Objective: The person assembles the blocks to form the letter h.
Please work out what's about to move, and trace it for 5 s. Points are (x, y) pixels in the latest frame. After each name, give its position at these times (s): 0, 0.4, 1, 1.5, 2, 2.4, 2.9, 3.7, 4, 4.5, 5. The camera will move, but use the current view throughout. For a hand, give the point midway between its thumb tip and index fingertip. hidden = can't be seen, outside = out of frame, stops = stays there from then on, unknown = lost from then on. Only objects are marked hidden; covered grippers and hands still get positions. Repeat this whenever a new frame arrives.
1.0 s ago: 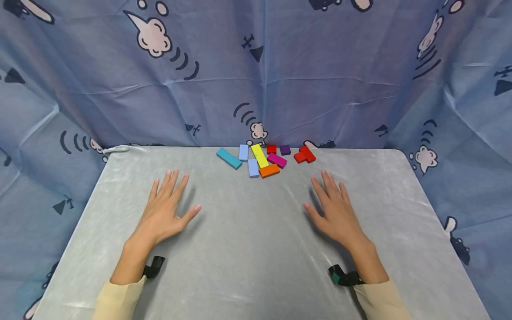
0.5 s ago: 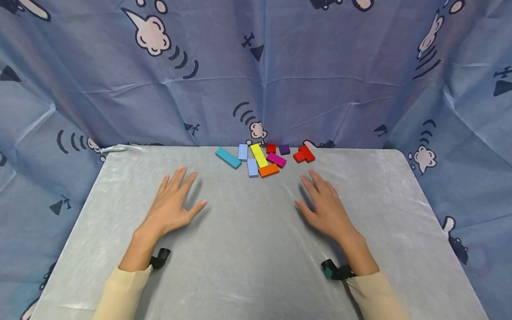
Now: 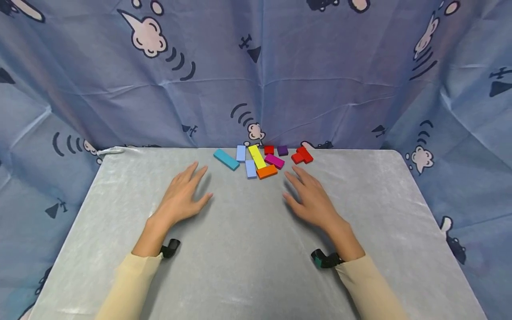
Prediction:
long turquoise block: (226, 159) (226, 159) (226, 159) (229, 162) (228, 161) (227, 165) (227, 169) (214, 182) (210, 193) (208, 215) (213, 236)
long yellow block: (257, 157) (257, 157) (257, 157) (257, 157) (255, 155) (254, 156) (253, 158) (258, 162) (259, 168) (262, 178) (257, 193)
left hand: (218, 179) (224, 174) (230, 166) (233, 164) (235, 162) (236, 164) (237, 169) (225, 183) (220, 195) (220, 215) (224, 233)
right hand: (293, 184) (283, 178) (271, 170) (264, 160) (264, 160) (266, 161) (265, 160) (270, 164) (271, 170) (272, 181) (269, 194)

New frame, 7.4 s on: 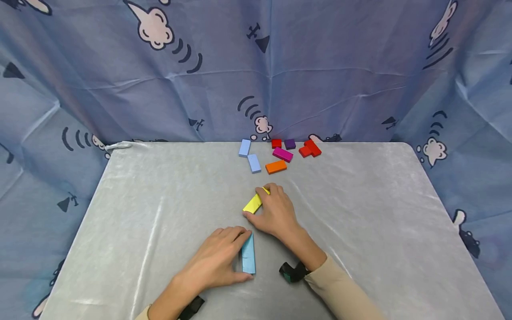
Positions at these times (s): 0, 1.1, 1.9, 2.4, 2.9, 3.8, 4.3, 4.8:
long yellow block: (255, 202) (253, 207) (250, 212) (248, 216) stops
right hand: (259, 201) (258, 208) (256, 211) (254, 215) (254, 216) (254, 219) (254, 221) (256, 207)

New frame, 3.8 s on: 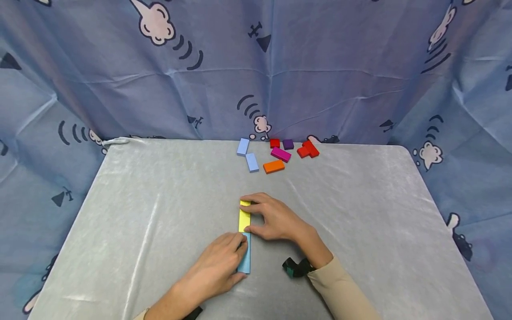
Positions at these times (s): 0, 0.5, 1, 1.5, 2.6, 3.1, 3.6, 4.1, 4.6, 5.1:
short periwinkle block: (252, 163) (252, 163) (252, 163) (252, 163) (252, 163) (252, 163) (251, 164) (251, 164) (251, 167) (249, 176)
left hand: (257, 258) (256, 261) (256, 241) (258, 235) stops
right hand: (251, 218) (251, 220) (253, 206) (258, 202) (260, 183) (260, 169) (256, 164) (257, 166) (257, 170) (253, 176)

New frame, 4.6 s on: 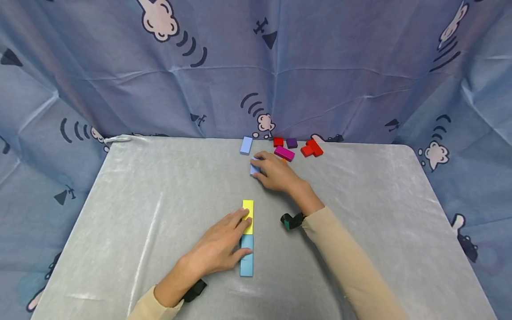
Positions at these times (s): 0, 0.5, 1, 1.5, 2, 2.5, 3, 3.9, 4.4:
short periwinkle block: (254, 166) (252, 175) (248, 183) (249, 188) stops
right hand: (260, 169) (257, 175) (254, 184) (255, 189) stops

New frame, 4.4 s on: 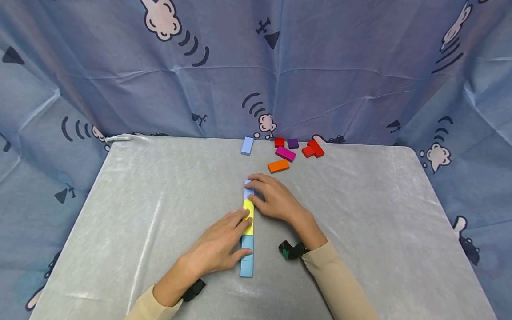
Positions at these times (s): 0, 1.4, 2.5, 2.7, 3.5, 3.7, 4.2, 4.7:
right hand: (256, 191) (258, 187) (257, 161) (258, 157) (254, 148) (254, 149) (252, 151) (254, 155)

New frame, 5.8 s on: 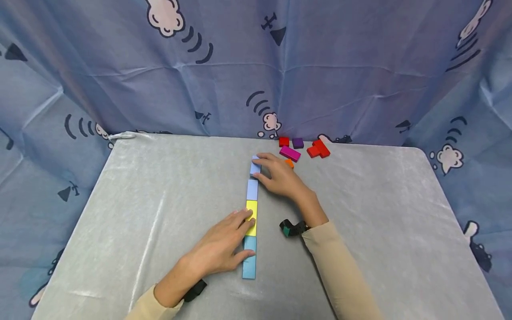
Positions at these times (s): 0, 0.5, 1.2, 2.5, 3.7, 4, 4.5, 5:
right hand: (261, 169) (259, 171) (260, 173) (258, 180) (269, 170) (280, 166) (284, 169) (289, 173)

